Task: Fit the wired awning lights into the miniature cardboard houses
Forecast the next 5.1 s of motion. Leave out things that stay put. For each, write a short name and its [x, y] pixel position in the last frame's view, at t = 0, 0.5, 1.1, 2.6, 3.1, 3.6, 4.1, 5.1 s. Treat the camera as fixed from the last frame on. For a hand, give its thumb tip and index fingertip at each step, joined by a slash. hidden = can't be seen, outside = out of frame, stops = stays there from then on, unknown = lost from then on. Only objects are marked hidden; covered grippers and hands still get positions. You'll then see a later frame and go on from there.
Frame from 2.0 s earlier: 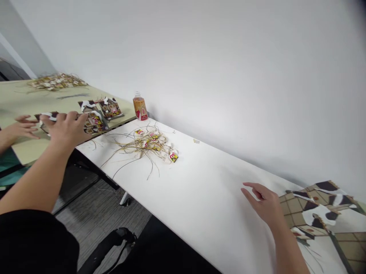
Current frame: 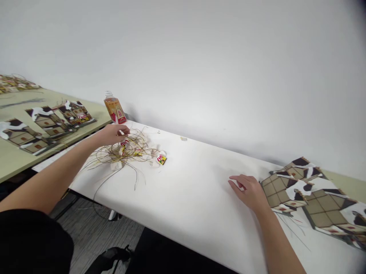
wired striped awning light: [162, 159] [162, 159] [162, 159] hidden [167, 173] [160, 166] stops
left hand: [127, 138]/[129, 135] [116, 124]/[119, 121] [122, 107]/[131, 106] [154, 156]/[158, 151] [161, 162]/[158, 169] [149, 157]/[165, 149] [171, 166]/[175, 152] [159, 143]/[161, 142]

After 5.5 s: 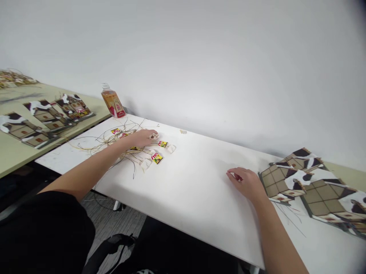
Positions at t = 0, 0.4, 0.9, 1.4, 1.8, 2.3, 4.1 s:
wired striped awning light: [157, 158] [157, 158] [157, 158] [156, 164] [154, 165] [154, 165] [163, 165]
left hand: [153, 140]/[157, 134] [151, 144]/[159, 141] [150, 144]/[154, 143] [151, 161]/[156, 155] [116, 160]/[119, 156] [118, 157]/[121, 150] [159, 164]/[164, 158]

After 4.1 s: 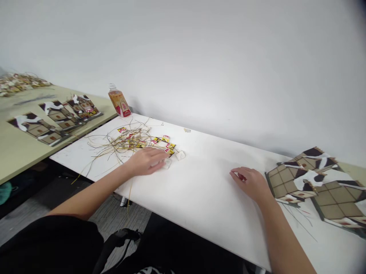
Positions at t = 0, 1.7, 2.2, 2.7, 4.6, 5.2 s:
wired striped awning light: hidden [39, 64] [36, 45] [32, 24] hidden [150, 114]
left hand: [162, 162]/[168, 156] [44, 65]/[51, 60] unknown

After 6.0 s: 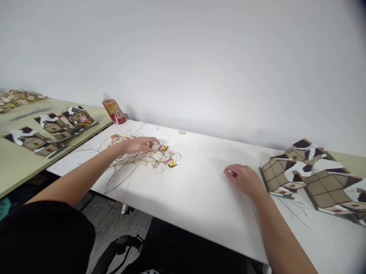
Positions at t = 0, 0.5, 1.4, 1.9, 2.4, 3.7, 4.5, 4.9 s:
wired striped awning light: [150, 144] [149, 143] [120, 114] [53, 51] hidden [223, 189] stops
left hand: [150, 148]/[158, 146] [153, 148]/[149, 143] [120, 109]/[117, 106] [38, 53]/[44, 49] unknown
right hand: [228, 171]/[226, 173] [228, 170]/[226, 172] [229, 170]/[226, 172] [229, 170]/[226, 172] [224, 166]/[220, 171] [238, 158]/[236, 157] [235, 160]/[234, 159] [236, 161]/[233, 160]

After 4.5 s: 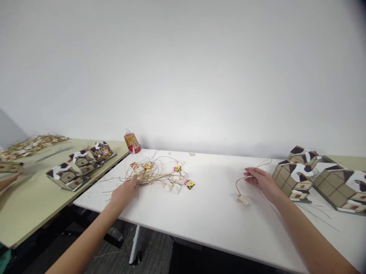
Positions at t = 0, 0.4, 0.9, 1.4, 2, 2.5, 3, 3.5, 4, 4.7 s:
cardboard house with snowy roof: [293, 180] [293, 180] [293, 180] [293, 180] [289, 172] [271, 165] [237, 169] [222, 177] [220, 178] [219, 177]
wired striped awning light: [243, 200] [243, 200] [239, 195] [232, 195] [233, 193] [231, 194] [229, 204] [225, 222] stops
left hand: [137, 184]/[136, 177] [138, 178]/[138, 171] [221, 178]/[219, 173] [220, 182]/[223, 180] [217, 177]/[213, 185] [216, 174]/[216, 179] [222, 183]/[221, 189] [215, 174]/[214, 170] [213, 173]/[214, 171] [211, 175]/[211, 181]
right hand: [248, 170]/[246, 170] [248, 170]/[246, 171] [241, 174]/[235, 171] [228, 180]/[224, 177] [276, 164]/[300, 152] [263, 166]/[278, 154] [229, 174]/[221, 165] [218, 190]/[213, 177] [218, 198]/[214, 180] [231, 178]/[229, 166]

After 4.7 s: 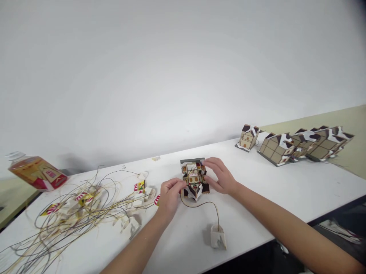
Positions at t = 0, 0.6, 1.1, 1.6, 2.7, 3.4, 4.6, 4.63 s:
cardboard house with snowy roof: [194, 180] [195, 183] [192, 192] [192, 192] [191, 195] [191, 195] [191, 188] [191, 188]
wired striped awning light: [218, 237] [219, 237] [219, 237] [220, 237] [218, 237] [203, 209] [188, 179] [190, 178]
left hand: [186, 182]/[187, 189] [181, 183]/[179, 191] [182, 184]/[177, 191] [185, 180]/[181, 188] [193, 188]/[189, 177] [189, 198]/[193, 177] [195, 186]/[187, 172] [194, 185]/[186, 172]
right hand: [207, 176]/[202, 163] [205, 169]/[202, 159] [206, 167]/[201, 164] [201, 175]/[192, 167] [205, 170]/[203, 172] [226, 153]/[225, 154] [223, 157]/[221, 155] [221, 157]/[219, 155]

